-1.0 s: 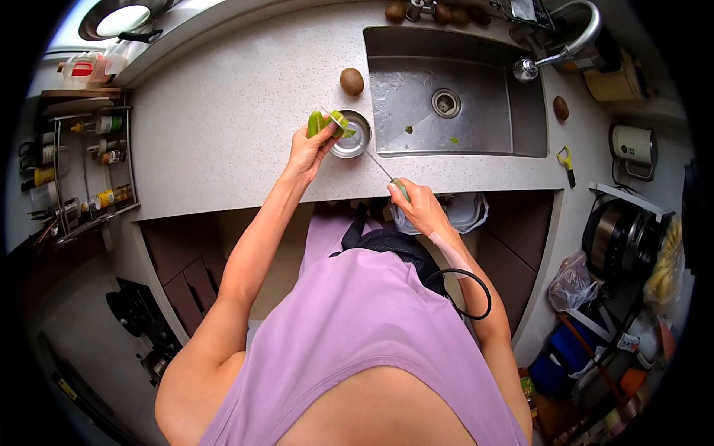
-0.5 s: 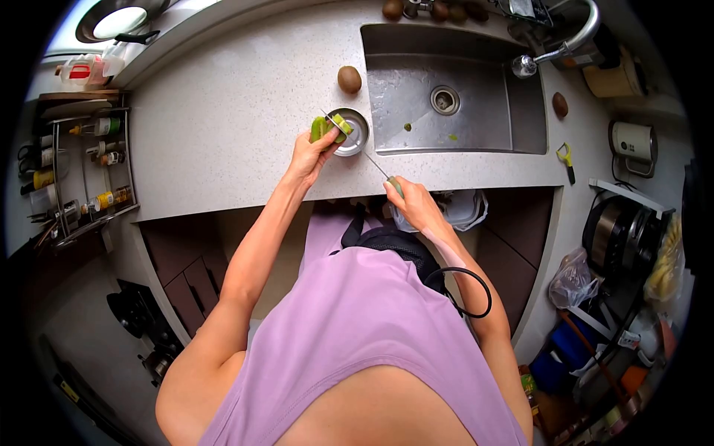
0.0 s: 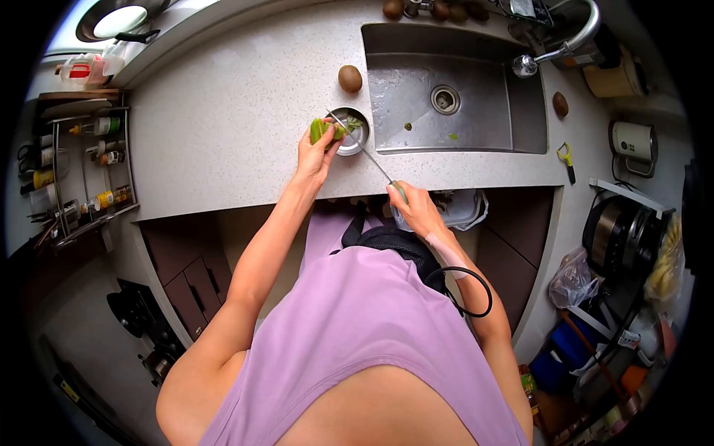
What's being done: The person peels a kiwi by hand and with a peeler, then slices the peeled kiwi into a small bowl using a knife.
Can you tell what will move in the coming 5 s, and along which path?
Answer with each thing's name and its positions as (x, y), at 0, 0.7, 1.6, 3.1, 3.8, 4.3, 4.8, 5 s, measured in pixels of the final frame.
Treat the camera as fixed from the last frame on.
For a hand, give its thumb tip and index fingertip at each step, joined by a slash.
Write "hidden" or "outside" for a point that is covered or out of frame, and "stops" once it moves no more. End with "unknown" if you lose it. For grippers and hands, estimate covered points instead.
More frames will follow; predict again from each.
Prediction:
peeled green kiwi: (322, 132) (323, 132) (322, 133) (333, 128) (322, 138) (325, 130) (329, 118) (330, 117)
left hand: (332, 127)/(331, 119) (334, 123)/(329, 121) (337, 127)/(333, 121) (337, 126)/(347, 121) (327, 135)/(332, 130) (327, 130)/(330, 122) (330, 120)/(329, 109) (330, 120)/(332, 109)

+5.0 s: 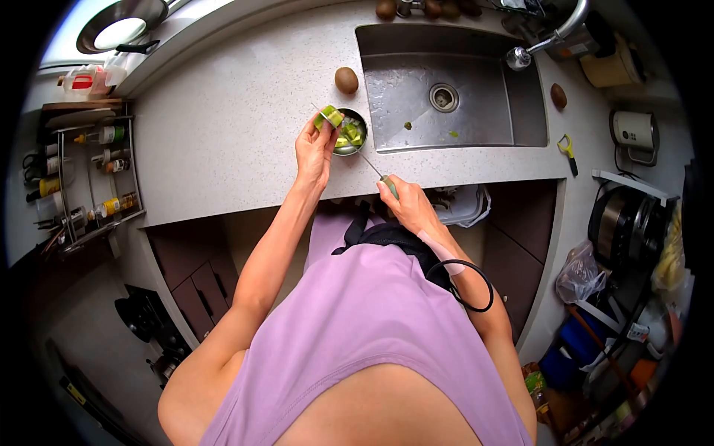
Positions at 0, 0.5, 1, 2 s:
peeled green kiwi: (327, 118) (329, 121) (323, 124) (323, 133)

